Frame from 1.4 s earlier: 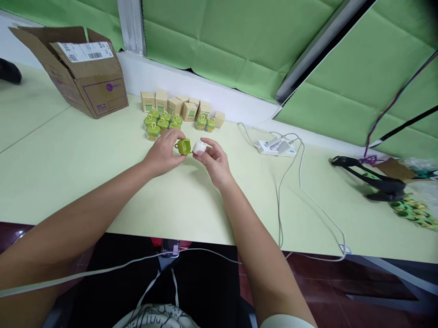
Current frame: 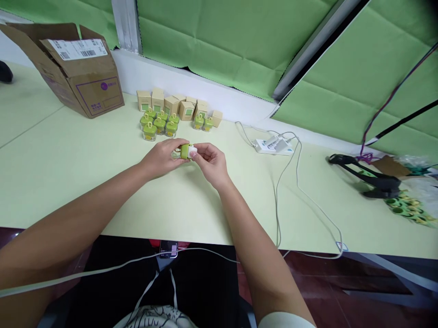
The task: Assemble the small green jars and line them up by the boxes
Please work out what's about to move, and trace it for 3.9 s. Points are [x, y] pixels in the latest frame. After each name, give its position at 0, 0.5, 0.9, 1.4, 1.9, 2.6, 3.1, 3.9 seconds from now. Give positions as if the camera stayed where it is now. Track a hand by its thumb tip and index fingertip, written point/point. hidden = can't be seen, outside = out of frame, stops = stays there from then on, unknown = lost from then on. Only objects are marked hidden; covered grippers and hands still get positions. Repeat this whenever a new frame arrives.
left hand: [191, 160]/[189, 145] [193, 159]/[189, 145] [192, 161]/[189, 145] [192, 161]/[190, 144] [193, 145]/[190, 138] stops

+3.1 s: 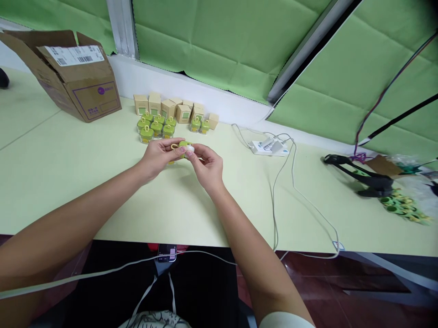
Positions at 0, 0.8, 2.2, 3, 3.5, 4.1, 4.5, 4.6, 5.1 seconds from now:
green jar lid: [183, 147] [181, 147] [177, 148] [178, 152] [176, 150] [169, 151] [169, 153] [168, 154] [177, 161]
yellow-green ring pin: [174, 147] [173, 147] hidden hidden [170, 145] [168, 147] [169, 150] [170, 150] [181, 157]
left hand: [188, 149]/[186, 141] [187, 147]/[185, 141] [182, 143]/[185, 144] [186, 148]/[187, 147] [183, 142]/[183, 142] [177, 158]/[176, 144] [176, 161]/[176, 150] [177, 162]/[175, 150] [183, 172]/[184, 149]
right hand: [187, 151]/[189, 148] [187, 151]/[195, 145] [191, 149]/[192, 153] [185, 154]/[193, 155] [191, 149]/[192, 153] [178, 163]/[181, 155] [178, 164]/[181, 156] [178, 163]/[181, 155] [181, 156]/[180, 157]

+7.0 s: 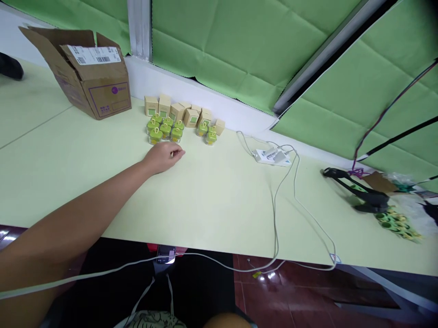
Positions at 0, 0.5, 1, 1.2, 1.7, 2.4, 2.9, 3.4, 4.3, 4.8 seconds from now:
green jar lid: [156, 134] [159, 135] [163, 140] [176, 151] [188, 153] [195, 151] [197, 151] [198, 154] [199, 155] [208, 155]
clear jar base: [155, 140] [159, 141] [163, 145] [176, 158] [184, 159] hidden hidden hidden hidden hidden
yellow-green ring pin: [156, 129] [158, 130] [162, 136] [177, 148] [191, 151] hidden hidden hidden hidden [201, 156]
left hand: [183, 152]/[180, 157] [165, 141]/[160, 129] [168, 147]/[164, 138] [180, 157]/[179, 147] [187, 163]/[188, 152] [194, 157]/[194, 146] [191, 159]/[198, 152] [190, 159]/[195, 155] [191, 164]/[194, 160] [187, 158]/[191, 151]

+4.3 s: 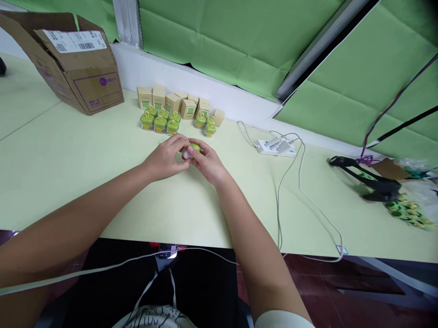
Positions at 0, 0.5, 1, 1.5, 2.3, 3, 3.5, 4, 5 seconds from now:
green jar lid: [195, 148] [205, 148] [205, 149] [194, 152] [190, 153] [187, 154] [183, 156] [207, 149] [200, 162]
pale pink cylindrical insert: [186, 153] [182, 146] [185, 146] [180, 154] [176, 154] [177, 156] [174, 154] [173, 152] hidden
yellow-green ring pin: hidden [198, 149] [195, 150] hidden hidden hidden hidden [182, 152] [192, 155]
left hand: [187, 158]/[190, 153] [182, 151]/[187, 144] [182, 152]/[189, 144] [180, 157]/[183, 159] [183, 155]/[185, 157] [183, 154]/[183, 158] [182, 155]/[181, 155] [179, 153]/[179, 152] [189, 158]/[191, 159]
right hand: [188, 146]/[186, 141] [208, 130]/[202, 142] [207, 129]/[199, 143] [193, 136]/[191, 149] [191, 137]/[184, 149] [184, 141]/[182, 149] [181, 144]/[181, 150] [210, 138]/[207, 147] [192, 149]/[191, 151]

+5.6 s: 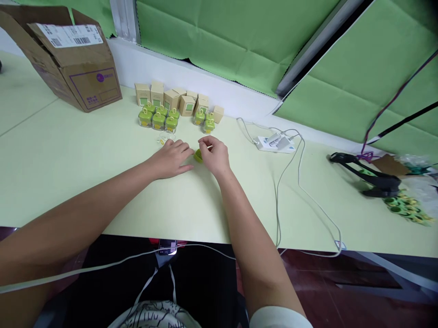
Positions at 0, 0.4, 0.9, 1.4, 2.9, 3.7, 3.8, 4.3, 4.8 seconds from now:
green jar lid: [198, 156] [198, 156] [198, 156] [198, 156] [198, 156] [191, 158] [191, 158] [184, 152] [179, 144]
yellow-green ring pin: [191, 156] [191, 159] [192, 162] [192, 162] [206, 151] hidden hidden hidden [189, 147]
left hand: [191, 164]/[191, 157] [172, 133]/[170, 128] [169, 123]/[147, 133] [172, 135]/[172, 131] [177, 131]/[168, 144] [178, 143]/[180, 139] [180, 144]/[182, 140] [189, 157]/[194, 141] [188, 152]/[187, 138]
right hand: [202, 143]/[198, 145] [192, 154]/[191, 159] [212, 138]/[227, 147] [193, 153]/[194, 158] [209, 152]/[201, 151] [194, 153]/[194, 155] [196, 155]/[194, 156] [188, 144]/[188, 145] [188, 141]/[190, 142]

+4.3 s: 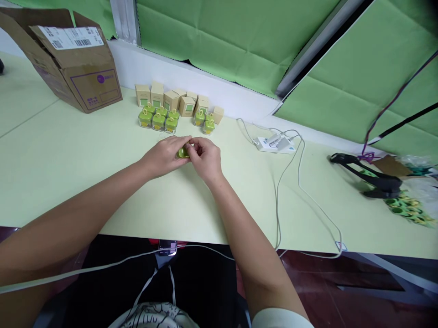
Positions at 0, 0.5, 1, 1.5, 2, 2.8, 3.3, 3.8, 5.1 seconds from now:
green jar lid: [183, 152] [178, 144] [179, 145] [180, 148] [181, 153] [180, 154] [178, 154] [179, 151] [186, 145]
left hand: [189, 157]/[194, 142] [188, 152]/[187, 139] [186, 151]/[186, 138] [181, 152]/[189, 142] [181, 152]/[191, 146] [181, 152]/[192, 148] [179, 152]/[191, 146] [179, 151]/[191, 145] [192, 144]/[187, 144]
right hand: [188, 144]/[188, 145] [188, 141]/[190, 142] [186, 142]/[186, 138] [187, 150]/[181, 147] [186, 151]/[180, 151] [184, 150]/[180, 151] [182, 150]/[177, 151] [182, 148]/[177, 147] [187, 144]/[188, 145]

